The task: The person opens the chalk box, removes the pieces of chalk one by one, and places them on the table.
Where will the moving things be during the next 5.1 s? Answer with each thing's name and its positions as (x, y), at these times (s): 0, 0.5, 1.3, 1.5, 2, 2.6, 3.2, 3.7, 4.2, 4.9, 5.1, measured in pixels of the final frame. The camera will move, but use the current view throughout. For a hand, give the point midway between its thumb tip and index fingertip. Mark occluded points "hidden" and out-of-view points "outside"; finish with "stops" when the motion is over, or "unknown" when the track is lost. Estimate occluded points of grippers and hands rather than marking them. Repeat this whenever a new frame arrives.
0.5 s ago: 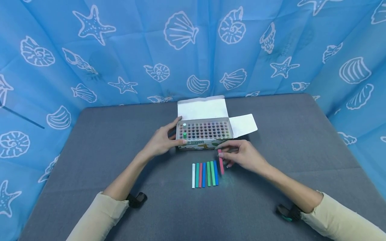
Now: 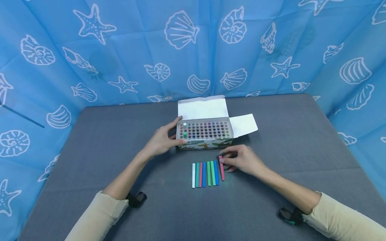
green chalk stick: (185, 135) (185, 135) (185, 135) (185, 135) (185, 135) (185, 135) (185, 135) (185, 135) (185, 132) (191, 125) (196, 125)
right hand: (223, 159) (223, 161) (220, 155) (218, 150) (208, 137) (194, 128) (188, 135) (187, 136) (188, 131) (193, 119) (198, 118)

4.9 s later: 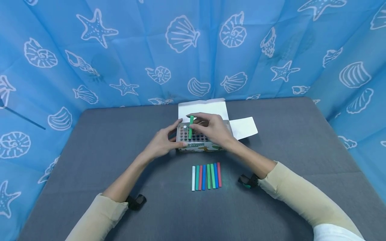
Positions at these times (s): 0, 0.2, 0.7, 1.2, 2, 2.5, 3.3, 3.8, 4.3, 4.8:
green chalk stick: (191, 127) (196, 127) (209, 133) (218, 144) (225, 164) (224, 171) (223, 175) stops
right hand: (193, 122) (198, 121) (211, 125) (221, 136) (226, 157) (226, 163) (226, 165) (224, 160) (218, 147) (207, 132)

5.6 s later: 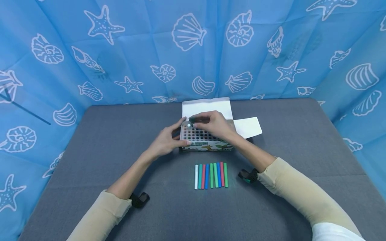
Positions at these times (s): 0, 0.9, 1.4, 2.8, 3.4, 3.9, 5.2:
white chalk stick: (189, 126) (189, 127) (191, 125) (218, 123) (231, 138) (235, 156) (229, 175)
right hand: (196, 122) (192, 129) (193, 125) (222, 114) (233, 129) (237, 147) (235, 163)

